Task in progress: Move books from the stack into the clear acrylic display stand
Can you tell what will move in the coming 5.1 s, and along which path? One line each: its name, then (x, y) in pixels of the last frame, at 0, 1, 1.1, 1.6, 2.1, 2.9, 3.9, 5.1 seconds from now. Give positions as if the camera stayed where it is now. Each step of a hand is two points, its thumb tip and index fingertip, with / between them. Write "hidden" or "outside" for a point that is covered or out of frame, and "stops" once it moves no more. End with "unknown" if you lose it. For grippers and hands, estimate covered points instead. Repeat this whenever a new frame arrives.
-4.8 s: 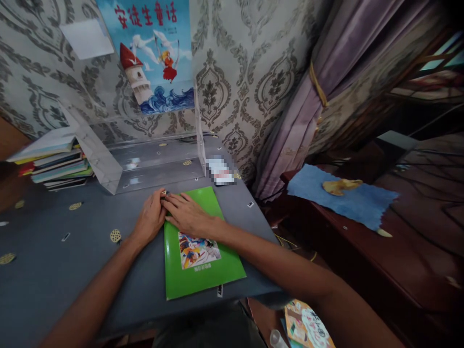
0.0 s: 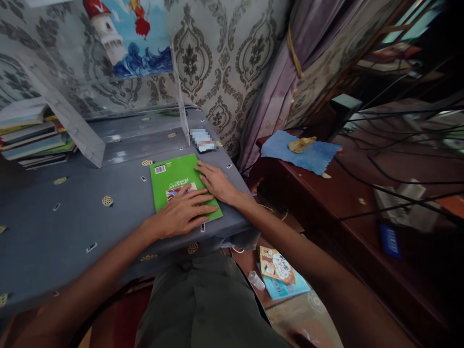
green Journey to the West book: (183, 190) (183, 190) (181, 193) (168, 197) (162, 194) stops
left hand: (208, 218)/(217, 211) (195, 208)/(205, 201) (199, 199)/(208, 191) (189, 175)/(185, 175) (168, 170)/(168, 170) (189, 184)/(193, 173) (193, 218)/(206, 212) (192, 217)/(200, 211)
right hand: (200, 176)/(192, 168) (215, 229)/(207, 209) (215, 228)/(206, 210) (215, 193)/(203, 188) (196, 169)/(185, 165) (204, 169)/(189, 165) (203, 168)/(189, 165) (188, 179)/(180, 169)

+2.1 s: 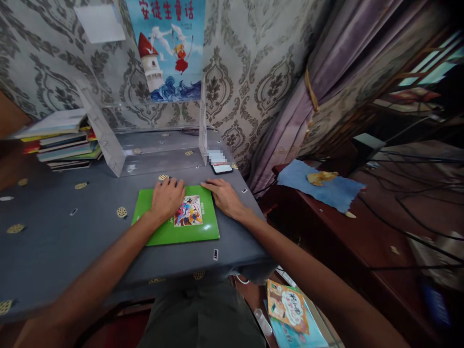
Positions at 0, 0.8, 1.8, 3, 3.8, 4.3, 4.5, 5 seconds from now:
green Journey to the West book: (176, 213) (175, 215) (175, 215) (175, 215) (175, 215) (175, 215) (174, 213) (166, 206)
left hand: (184, 188)/(183, 187) (204, 205)/(208, 193) (207, 244)/(220, 239) (206, 243)/(214, 237) (203, 245)/(200, 218) (202, 241)/(203, 221) (200, 236)/(199, 220) (194, 217)/(186, 214)
right hand: (210, 190)/(200, 184) (218, 190)/(203, 184) (218, 189)/(203, 185) (203, 200)/(195, 188) (202, 201)/(196, 191) (203, 200)/(196, 190) (203, 199)/(196, 190) (208, 199)/(199, 189)

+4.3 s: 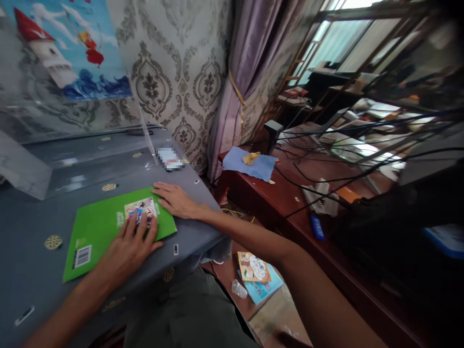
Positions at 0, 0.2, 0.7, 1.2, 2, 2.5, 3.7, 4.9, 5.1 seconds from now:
green Journey to the West book: (122, 224) (119, 222) (103, 217) (99, 199) (44, 190) (75, 204) (120, 220) stops
left hand: (160, 241)/(159, 221) (158, 237)/(155, 221) (141, 219)/(135, 219) (85, 202)/(90, 215) outside (27, 160)/(49, 169) (96, 204)/(101, 198) (136, 197)/(140, 186) (141, 196)/(144, 186)
right hand: (157, 200)/(149, 192) (156, 199)/(149, 192) (162, 198)/(150, 190) (147, 192)/(143, 181) (122, 188)/(120, 186) (122, 181)/(129, 187) (133, 195)/(133, 190) (143, 177)/(133, 173) (144, 179)/(133, 175)

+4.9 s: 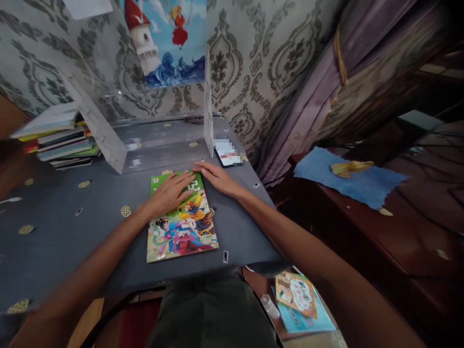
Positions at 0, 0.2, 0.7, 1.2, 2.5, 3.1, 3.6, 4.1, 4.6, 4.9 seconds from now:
left hand: (191, 189)/(194, 178) (195, 189)/(198, 178) (201, 211)/(208, 204) (206, 247)/(218, 239) (159, 234)/(169, 218) (161, 231)/(169, 216) (173, 208)/(178, 198) (196, 182)/(198, 176) (192, 175)/(194, 169) (194, 173)/(196, 170)
right hand: (199, 169)/(190, 163) (199, 172)/(189, 165) (197, 180)/(189, 170) (196, 182)/(189, 170) (202, 275)/(189, 246) (206, 250)/(197, 233) (203, 249)/(198, 233) (202, 203)/(195, 194) (204, 169)/(197, 163) (206, 173)/(196, 162)

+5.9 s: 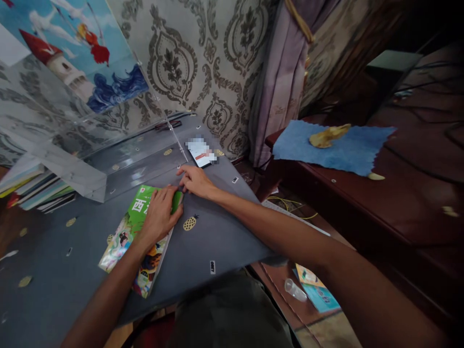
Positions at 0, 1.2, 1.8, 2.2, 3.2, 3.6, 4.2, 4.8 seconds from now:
left hand: (180, 203)/(182, 190) (180, 204)/(182, 188) (169, 225)/(169, 203) (154, 251)/(157, 224) (155, 272)/(156, 243) stops
right hand: (184, 182)/(174, 177) (182, 181)/(170, 178) (174, 207)/(168, 205) (174, 223)/(170, 202) (159, 217)/(156, 197) (152, 240)/(147, 217) (147, 277)/(141, 229) (150, 263)/(145, 221)

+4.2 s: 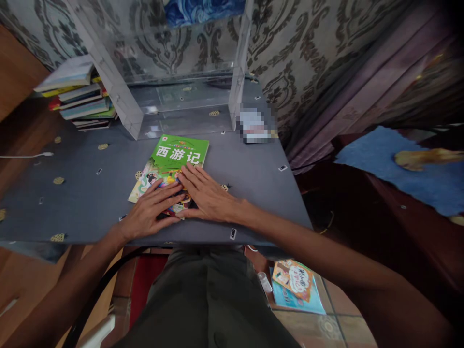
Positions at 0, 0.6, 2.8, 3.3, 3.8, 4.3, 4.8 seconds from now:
green Journey to the West book: (173, 175) (173, 175) (176, 179) (185, 177) (184, 172) (184, 174) (184, 166)
left hand: (177, 217)/(187, 196) (177, 216)/(188, 197) (161, 158)/(159, 157) (165, 150)/(163, 147) (157, 147)/(159, 144) (165, 147)/(172, 145) (158, 140)/(166, 141)
right hand: (174, 217)/(174, 175) (179, 208)/(179, 170) (185, 159)/(197, 141) (207, 151)/(214, 135) (203, 142)/(199, 148) (198, 138)/(194, 149) (206, 132)/(198, 139)

